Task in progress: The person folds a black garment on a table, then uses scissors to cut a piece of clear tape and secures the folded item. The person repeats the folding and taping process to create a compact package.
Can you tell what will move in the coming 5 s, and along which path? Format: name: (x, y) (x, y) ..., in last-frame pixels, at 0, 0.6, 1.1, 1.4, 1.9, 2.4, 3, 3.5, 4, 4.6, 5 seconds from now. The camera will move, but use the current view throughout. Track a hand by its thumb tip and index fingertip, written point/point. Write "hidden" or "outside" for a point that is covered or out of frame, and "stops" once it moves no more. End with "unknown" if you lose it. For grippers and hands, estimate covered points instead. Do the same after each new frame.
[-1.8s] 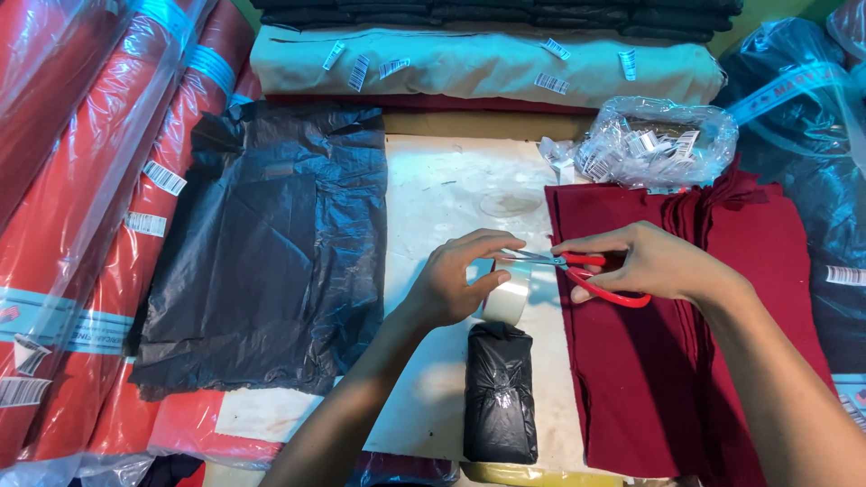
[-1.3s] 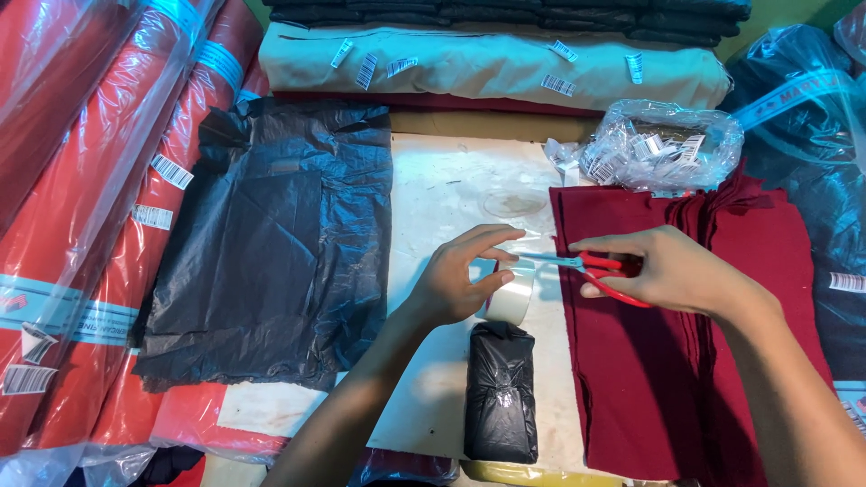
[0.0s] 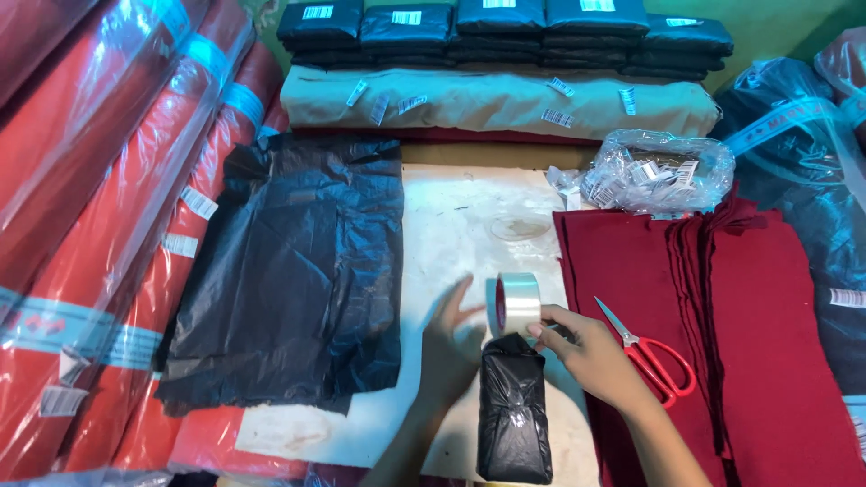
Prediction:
roll of clear tape: (516, 304) (523, 269) stops
left hand: (482, 319)/(472, 272) (497, 360)/(486, 313) (502, 383)/(492, 323) (504, 387)/(492, 330) (514, 387)/(505, 335) (513, 391)/(506, 341) (502, 385)/(507, 367) (505, 400)/(504, 362) (517, 409)/(508, 362) (505, 397)/(508, 380) (506, 397)/(505, 389)
right hand: (533, 328)/(531, 339) (529, 314)/(518, 284) (523, 385)/(509, 363) (529, 395)/(510, 378) (542, 405)/(515, 390) (521, 331)/(519, 315) (524, 381)/(520, 383) (518, 393)/(516, 395) (518, 394)/(517, 395) (526, 392)/(518, 390) (522, 411)/(515, 388)

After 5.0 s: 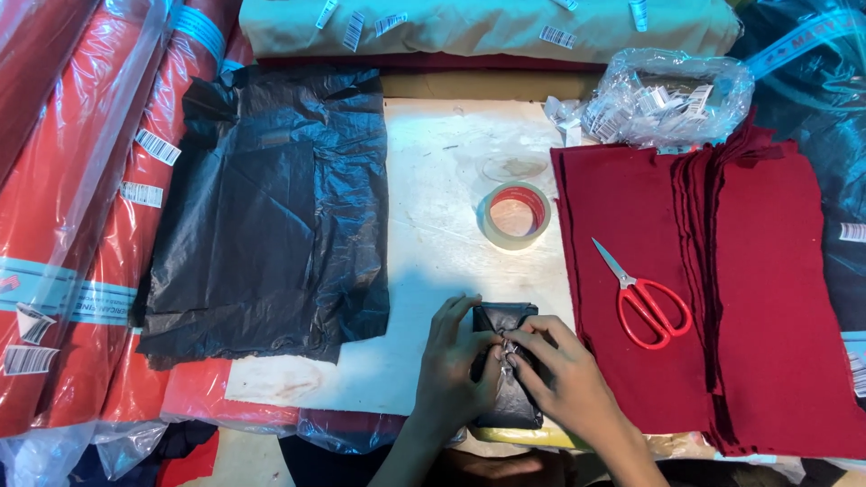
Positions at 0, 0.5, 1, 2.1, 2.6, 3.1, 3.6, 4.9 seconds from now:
black plastic-wrapped package: (506, 365) (506, 363) (512, 361) (503, 348) (507, 349) (502, 319) stops
left hand: (498, 346)/(497, 338) (498, 350)/(497, 336) (489, 358)/(488, 338) (488, 364)/(486, 335) (482, 366)/(486, 349) (427, 348)/(416, 312) (517, 330)/(506, 283) (501, 313)/(488, 295)
right hand: (514, 359)/(507, 337) (532, 354)/(529, 332) (529, 355)/(532, 329) (540, 336)/(540, 321) (534, 340)/(542, 328) (503, 360)/(508, 323) (496, 335)/(505, 287) (511, 307)/(508, 293)

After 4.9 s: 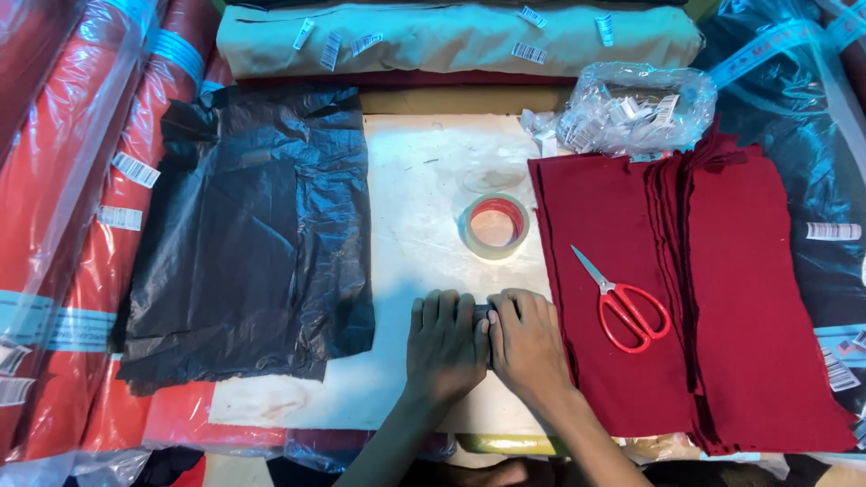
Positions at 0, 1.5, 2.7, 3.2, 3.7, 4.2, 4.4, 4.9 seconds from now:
left hand: (484, 324)/(471, 307) (490, 341)/(476, 298) (459, 379)/(458, 312) (445, 384)/(450, 314) (479, 372)/(479, 321) (479, 372)/(465, 312) (475, 374)/(461, 312) (483, 362)/(466, 306)
right hand: (494, 317)/(491, 303) (487, 349)/(491, 301) (514, 380)/(509, 310) (528, 376)/(518, 309) (470, 390)/(476, 320) (486, 379)/(500, 309) (490, 377)/(503, 312) (493, 367)/(496, 311)

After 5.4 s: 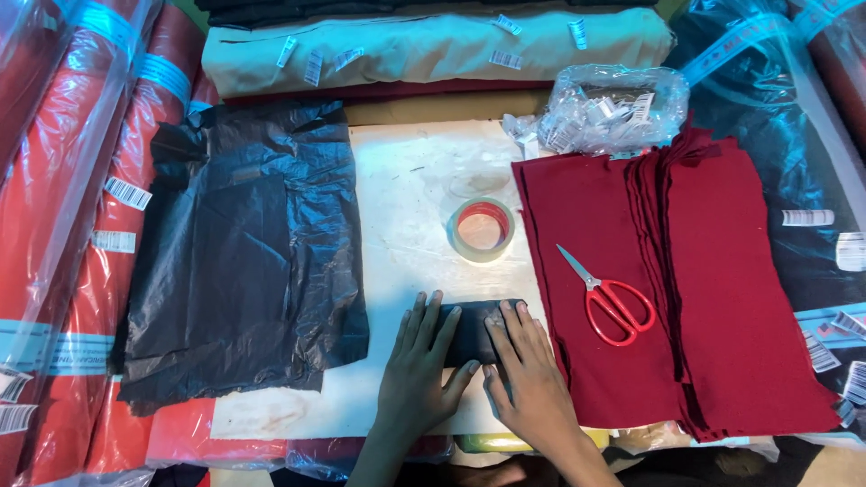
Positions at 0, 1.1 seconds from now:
left hand: (476, 363)/(458, 306) (445, 179)/(440, 171)
right hand: (489, 366)/(487, 318) (520, 98)/(513, 90)

